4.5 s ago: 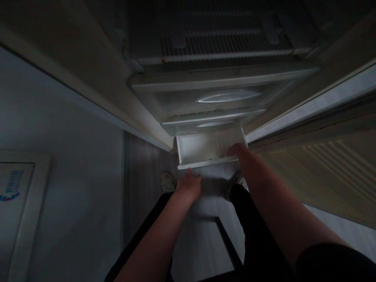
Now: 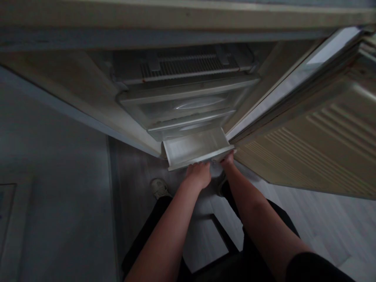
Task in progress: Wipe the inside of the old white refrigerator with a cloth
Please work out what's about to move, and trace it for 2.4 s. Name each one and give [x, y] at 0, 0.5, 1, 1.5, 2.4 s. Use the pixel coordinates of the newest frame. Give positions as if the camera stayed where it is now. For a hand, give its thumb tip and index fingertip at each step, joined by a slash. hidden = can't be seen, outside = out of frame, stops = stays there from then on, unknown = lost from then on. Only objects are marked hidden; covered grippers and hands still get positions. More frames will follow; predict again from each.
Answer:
white cloth: [221, 159] [214, 154] [207, 148] [200, 142] [283, 252]
white plastic freezer drawer: [197, 150] [200, 147] [202, 140] [196, 139] [228, 168]
left hand: [209, 173]/[208, 168] [206, 170]/[206, 167] [209, 167]/[210, 158] [204, 157]/[205, 145] [291, 247]/[266, 233]

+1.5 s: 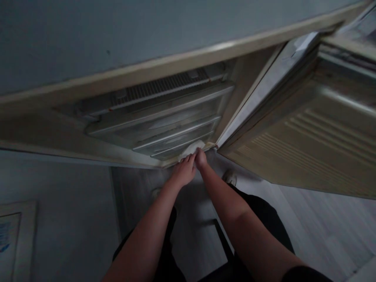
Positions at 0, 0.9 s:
white cloth: [192, 150] [270, 272]
white plastic freezer drawer: [182, 151] [199, 190]
left hand: [194, 167]/[195, 154] [273, 272]/[252, 252]
right hand: [198, 148]/[194, 150] [288, 259]/[274, 243]

